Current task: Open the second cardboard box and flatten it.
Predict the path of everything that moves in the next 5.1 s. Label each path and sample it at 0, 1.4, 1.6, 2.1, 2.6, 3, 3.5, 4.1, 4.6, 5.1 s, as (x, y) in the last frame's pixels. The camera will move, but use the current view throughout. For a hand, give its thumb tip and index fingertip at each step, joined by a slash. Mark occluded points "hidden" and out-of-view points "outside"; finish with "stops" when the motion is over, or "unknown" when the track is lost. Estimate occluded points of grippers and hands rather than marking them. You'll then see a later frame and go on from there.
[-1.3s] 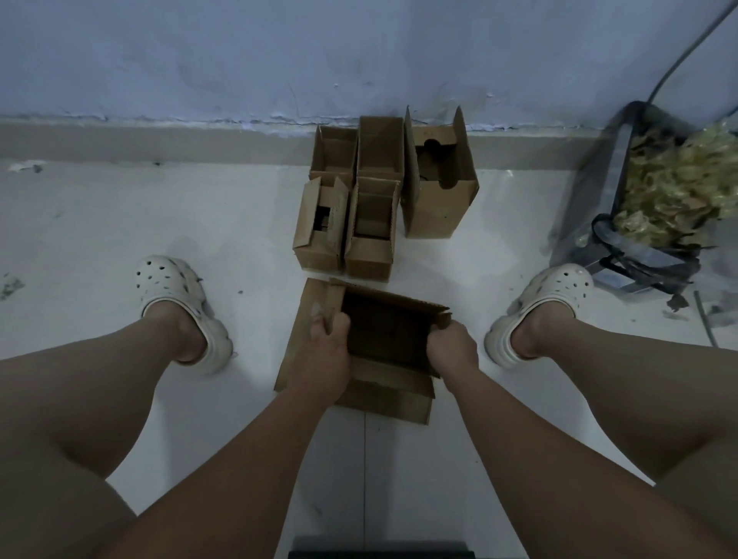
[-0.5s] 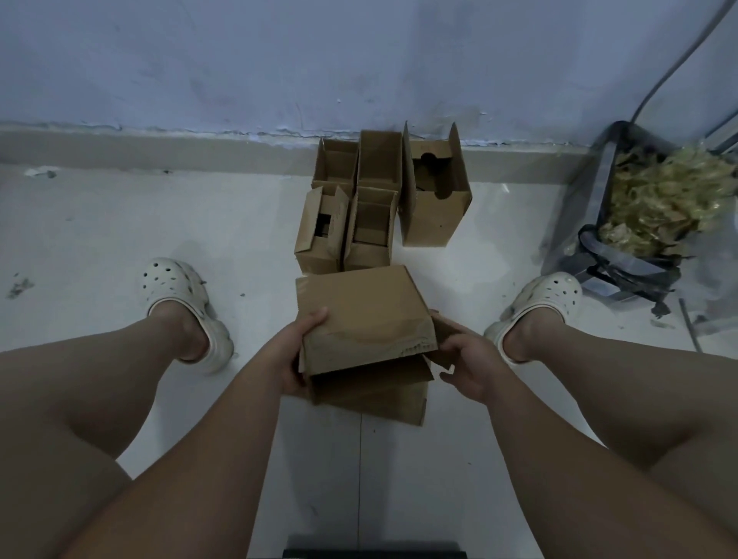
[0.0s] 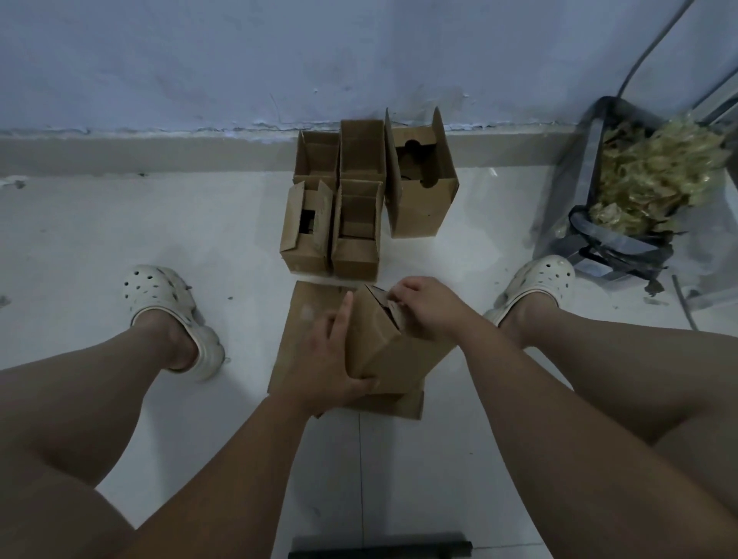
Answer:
brown cardboard box with water stain: (390, 346) (386, 334) (378, 329) (397, 328) (399, 321) (392, 311) (361, 358) (351, 341) (353, 362) (353, 362)
left hand: (382, 381)/(347, 289) (381, 384)/(351, 298) (372, 375)/(333, 293) (378, 380)/(355, 293) (366, 374)/(345, 291) (355, 310)/(345, 299) (289, 337)/(291, 343) (297, 310)/(307, 338) (237, 335)/(262, 352) (314, 332)/(325, 320)
right hand: (393, 283)/(382, 297) (359, 312)/(403, 255) (381, 262)/(382, 269) (412, 311)/(409, 288) (460, 297)/(449, 295) (448, 282)/(469, 282) (427, 358)/(426, 357) (409, 333)/(430, 312) (365, 246)/(362, 237) (405, 232)/(397, 223)

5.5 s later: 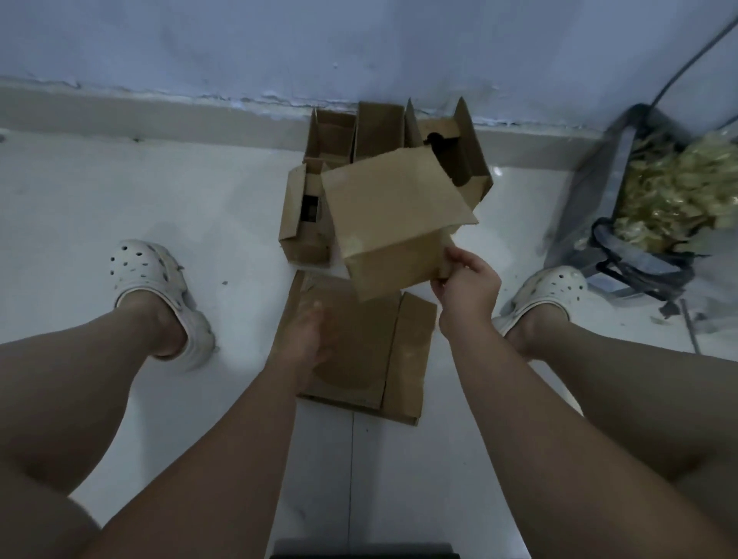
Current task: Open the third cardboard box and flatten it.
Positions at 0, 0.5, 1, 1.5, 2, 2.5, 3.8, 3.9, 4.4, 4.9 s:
brown cardboard box with taped bottom: (394, 221) (385, 294) (379, 326) (385, 326) (385, 327) (387, 325) (400, 313) (400, 311) (403, 302) (405, 300)
left hand: (322, 300)/(332, 307) (336, 272)/(331, 278) (338, 315)/(322, 300) (354, 319)/(335, 317) (357, 328)/(347, 328) (354, 321)/(349, 329) (368, 321)/(363, 282) (373, 327)/(364, 288) (372, 328)/(362, 306) (373, 322)/(367, 293)
right hand: (456, 276)/(444, 252) (452, 351)/(450, 342) (438, 311)/(418, 334) (424, 319)/(421, 321) (419, 329)/(421, 324) (418, 326)/(425, 322) (426, 313)/(425, 318) (423, 315)/(422, 318) (427, 312)/(425, 304) (431, 306)/(428, 300)

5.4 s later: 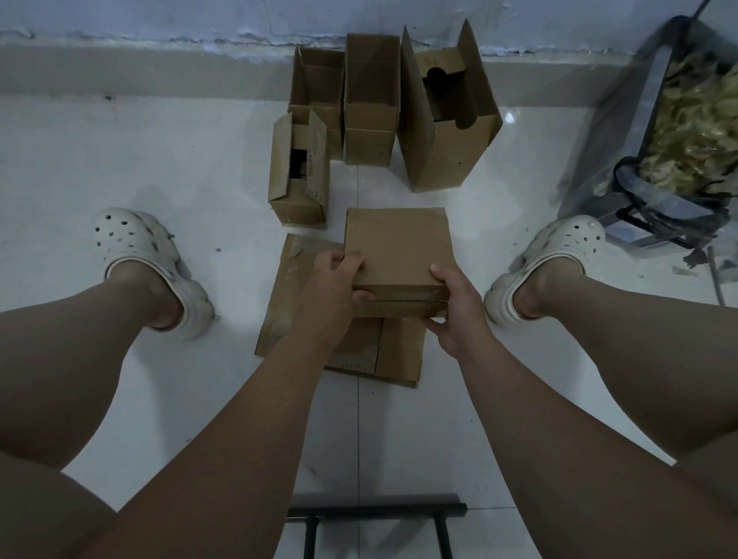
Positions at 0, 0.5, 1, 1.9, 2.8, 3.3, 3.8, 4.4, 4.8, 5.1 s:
brown cardboard box with taped bottom: (398, 260) (402, 262) (399, 274) (398, 269) (414, 251) (421, 251) (420, 251) (419, 247) (432, 218) (423, 202)
left hand: (368, 287)/(360, 258) (371, 287)/(364, 249) (370, 290)/(364, 276) (356, 270)/(358, 279) (364, 237)/(366, 247) (376, 234)/(378, 225) (364, 231)/(371, 214) (369, 222)/(375, 193) (391, 226)/(387, 212) (384, 210)/(383, 200)
right hand: (428, 266)/(427, 258) (431, 267)/(427, 265) (430, 273)/(426, 275) (436, 259)/(435, 265) (459, 234)/(453, 251) (469, 240)/(458, 257) (467, 245)/(457, 263) (463, 257)/(448, 268) (484, 236)/(464, 244) (480, 216)/(462, 226)

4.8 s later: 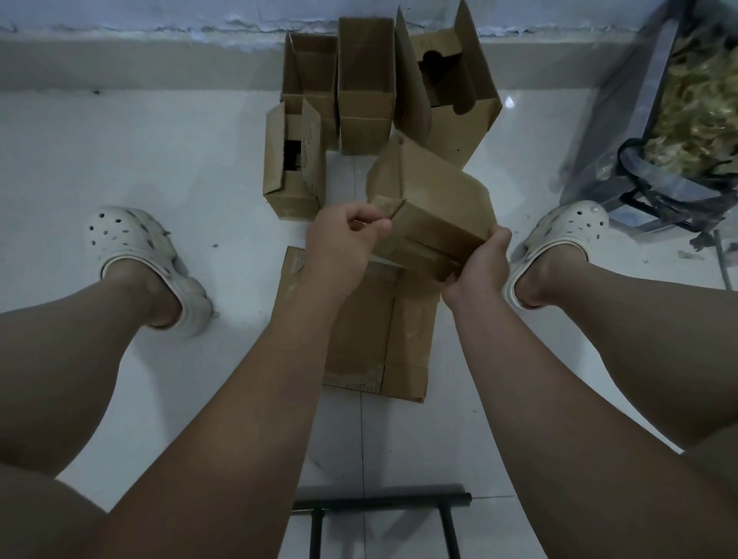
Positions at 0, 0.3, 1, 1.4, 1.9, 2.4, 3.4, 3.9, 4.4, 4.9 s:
brown cardboard box with taped bottom: (430, 207) (421, 190) (410, 210) (402, 231) (396, 246) (402, 224) (396, 229) (394, 234) (412, 178) (407, 200)
left hand: (388, 217)/(384, 202) (380, 200)/(379, 190) (338, 187)/(339, 198) (335, 199)/(344, 212) (355, 212)/(350, 191) (346, 187)/(347, 194) (351, 219)/(338, 206) (330, 214)/(337, 210) (360, 158)/(374, 158) (354, 183)/(361, 175)
right hand: (484, 225)/(464, 233) (480, 204)/(462, 214) (446, 210)/(419, 233) (435, 226)/(419, 252) (433, 243)/(407, 265) (440, 224)/(409, 244) (439, 232)/(403, 254) (437, 235)/(401, 253) (443, 201)/(395, 213) (440, 223)/(398, 235)

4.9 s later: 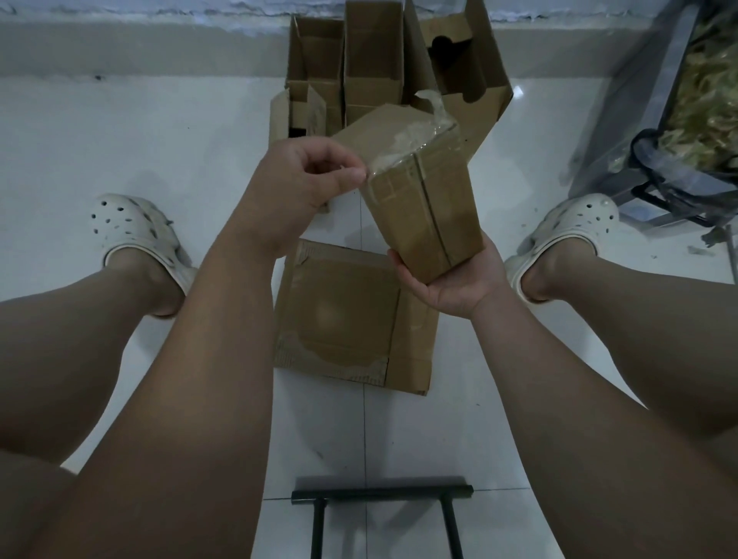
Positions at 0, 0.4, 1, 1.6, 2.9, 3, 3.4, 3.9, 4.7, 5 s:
brown cardboard box with taped bottom: (415, 190) (416, 198) (403, 239) (409, 213) (407, 209) (406, 206) (391, 202) (405, 189) (397, 187) (396, 189)
left hand: (361, 172)/(369, 164) (371, 184)/(389, 164) (344, 223)/(339, 230) (332, 182)/(341, 191) (335, 206)/(342, 215) (332, 203)/(341, 212) (334, 228)/(327, 218) (342, 204)/(351, 201) (292, 221)/(286, 232) (344, 197)/(336, 195)
right hand: (448, 214)/(404, 227) (447, 219)/(401, 231) (447, 243)/(410, 258) (451, 219)/(414, 238) (450, 216)/(414, 240) (451, 210)/(415, 240) (446, 200)/(423, 234) (457, 199)/(424, 235) (449, 200)/(432, 205) (448, 199)/(437, 201)

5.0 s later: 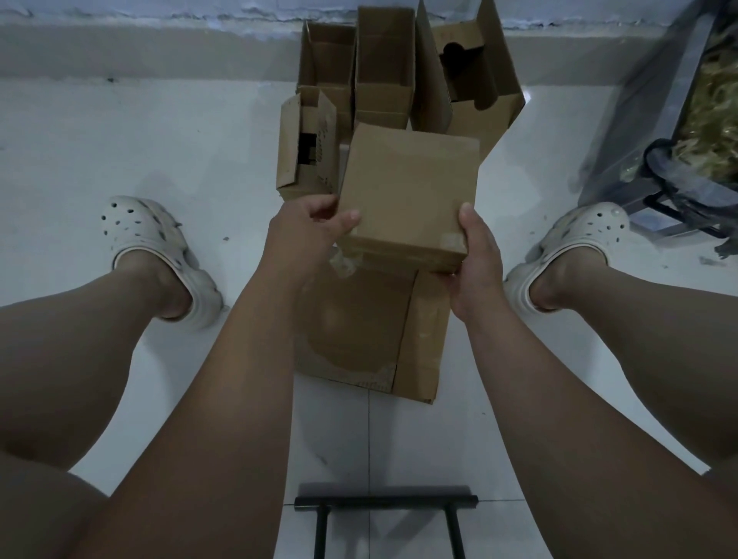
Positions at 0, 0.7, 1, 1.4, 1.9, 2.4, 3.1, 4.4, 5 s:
brown cardboard box with taped bottom: (407, 196) (409, 212) (420, 203) (411, 203) (400, 214) (392, 186) (405, 193) (392, 287) (386, 298)
left hand: (355, 203)/(346, 200) (344, 215)/(339, 222) (354, 200)/(353, 208) (334, 203)/(335, 217) (326, 224)/(330, 225) (294, 200)/(302, 213) (308, 184)/(313, 195) (363, 206)/(361, 211) (369, 246)/(364, 210)
right hand: (460, 206)/(448, 208) (459, 209)/(449, 227) (469, 203)/(458, 221) (459, 210)/(454, 224) (450, 215)/(453, 235) (392, 221)/(457, 198) (417, 219)/(456, 205) (395, 216)/(387, 213) (391, 258)/(398, 242)

